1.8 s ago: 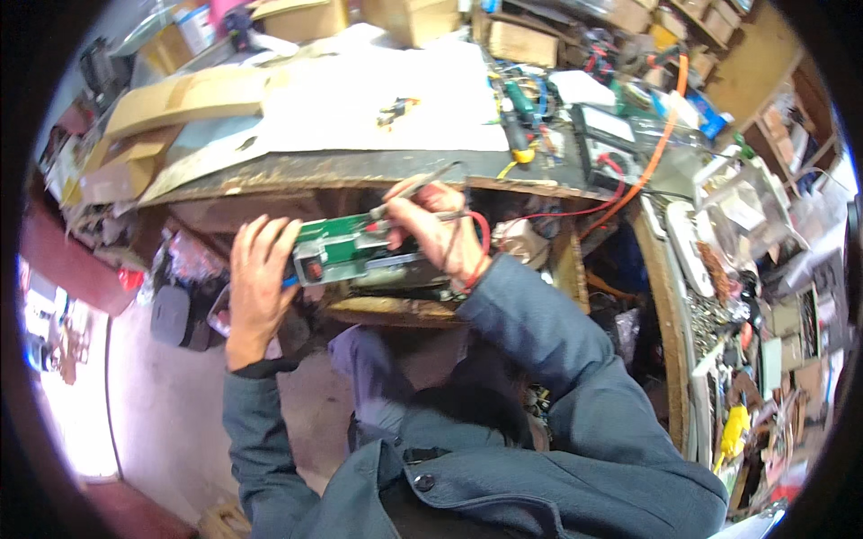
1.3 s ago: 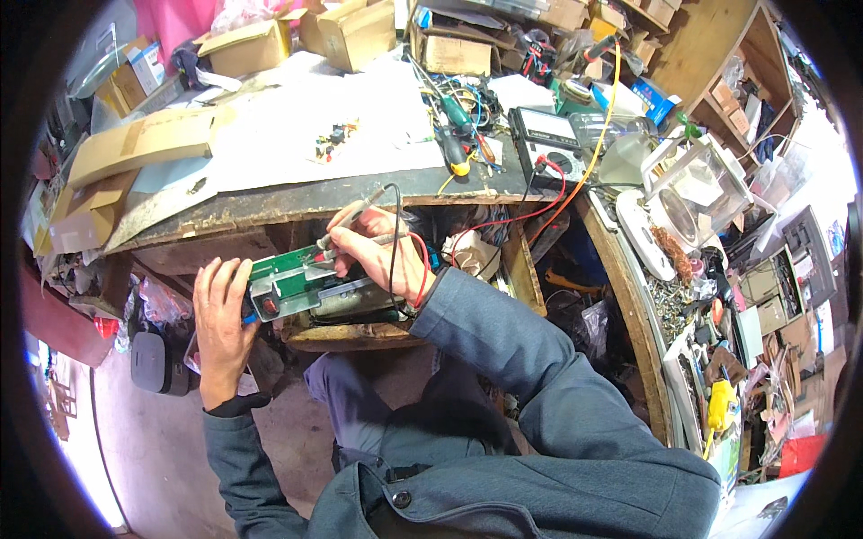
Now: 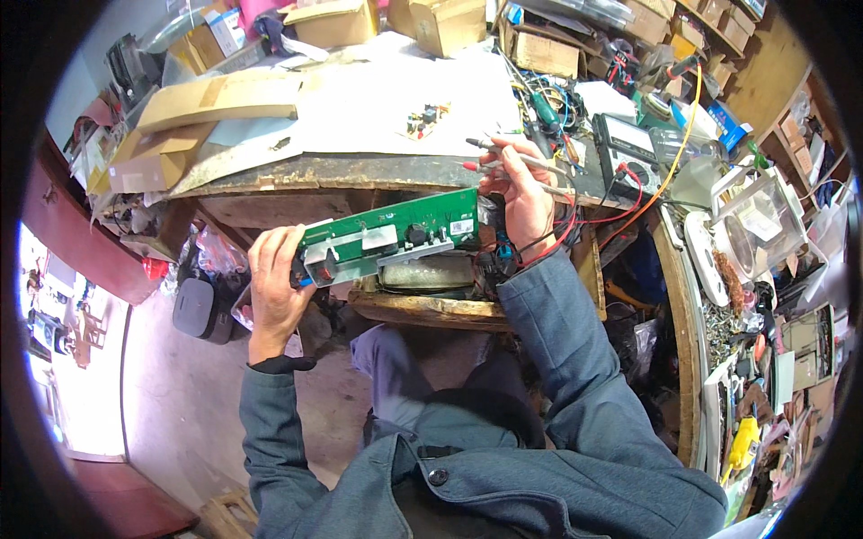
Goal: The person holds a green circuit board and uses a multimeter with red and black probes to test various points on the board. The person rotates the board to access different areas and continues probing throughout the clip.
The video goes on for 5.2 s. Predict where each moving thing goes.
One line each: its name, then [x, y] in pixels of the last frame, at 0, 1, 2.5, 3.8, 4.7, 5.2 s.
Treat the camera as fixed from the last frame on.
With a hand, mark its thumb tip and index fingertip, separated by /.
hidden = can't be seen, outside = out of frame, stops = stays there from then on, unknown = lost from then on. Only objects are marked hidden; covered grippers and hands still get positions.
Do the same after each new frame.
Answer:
green circuit board: [387, 237] [370, 203] [400, 144] [405, 154] stops
red multimeter probe: [515, 178] hidden [552, 170] [477, 229] [522, 180] [507, 199]
black multimeter probe: [518, 156] hidden [568, 166] [478, 219] [433, 227] [429, 220]
left hand: [321, 276]/[300, 227] [298, 263]/[239, 195] [324, 176]/[328, 168] [344, 183]/[340, 190] [448, 207]/[449, 188] [444, 200]/[446, 179]
right hand: [508, 149]/[492, 139] [482, 168]/[463, 164] [562, 147]/[556, 135] [454, 202]/[460, 185] [502, 176]/[512, 162] [485, 192]/[490, 178]

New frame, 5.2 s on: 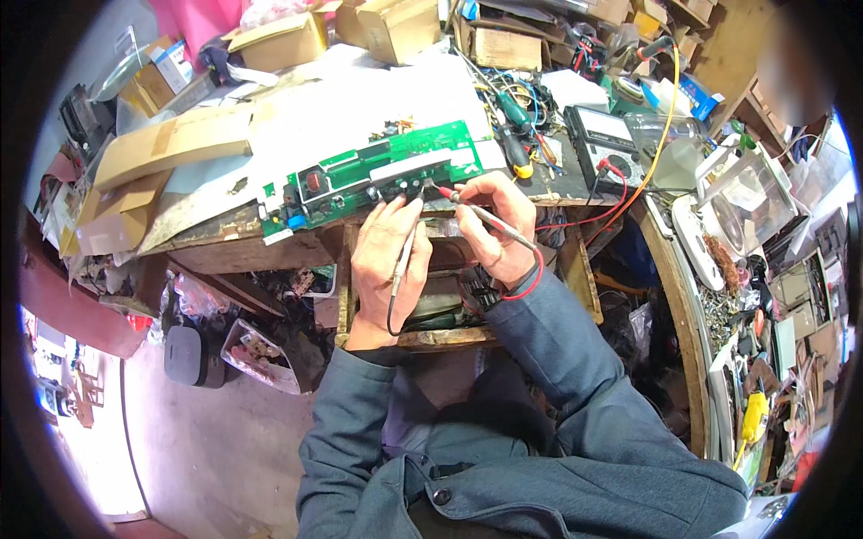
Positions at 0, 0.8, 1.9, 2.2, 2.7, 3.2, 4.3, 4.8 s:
red multimeter probe: [485, 216] [480, 213] [486, 213] [486, 213] [485, 212] [489, 211] [488, 209] [495, 195]
right hand: [461, 211]/[464, 195] [454, 207]/[457, 196] [459, 208]/[462, 196] [458, 207]/[461, 197] [459, 205]/[461, 195] [464, 201]/[463, 189] [460, 202]/[460, 190] [461, 191]/[463, 180]

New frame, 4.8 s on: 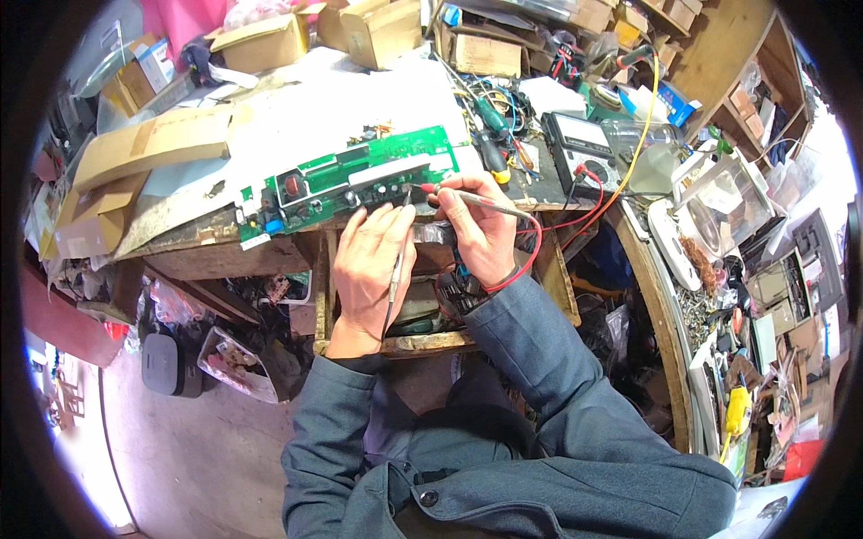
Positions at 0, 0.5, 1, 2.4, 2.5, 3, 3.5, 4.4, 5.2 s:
red multimeter probe: [473, 199] [467, 201] [465, 199] [463, 203] [463, 202] [481, 198] [428, 242] [411, 254] [407, 258]
black multimeter probe: [399, 256] [398, 257] [398, 256] [400, 258] [401, 258] [397, 276] [338, 257] [342, 262] [350, 264]
left hand: [405, 233]/[411, 209] [404, 234]/[411, 209] [403, 234]/[409, 208] [405, 234]/[411, 209] [407, 234]/[413, 211] [402, 243]/[407, 229] [353, 234]/[341, 219] [361, 234]/[353, 220] [365, 237]/[359, 224]
right hand: [439, 196]/[442, 184] [434, 195]/[436, 191] [432, 195]/[433, 189] [430, 199]/[431, 193] [433, 199]/[433, 193] [455, 184]/[458, 182] [407, 237]/[405, 219] [398, 241]/[390, 225] [397, 253]/[385, 235]

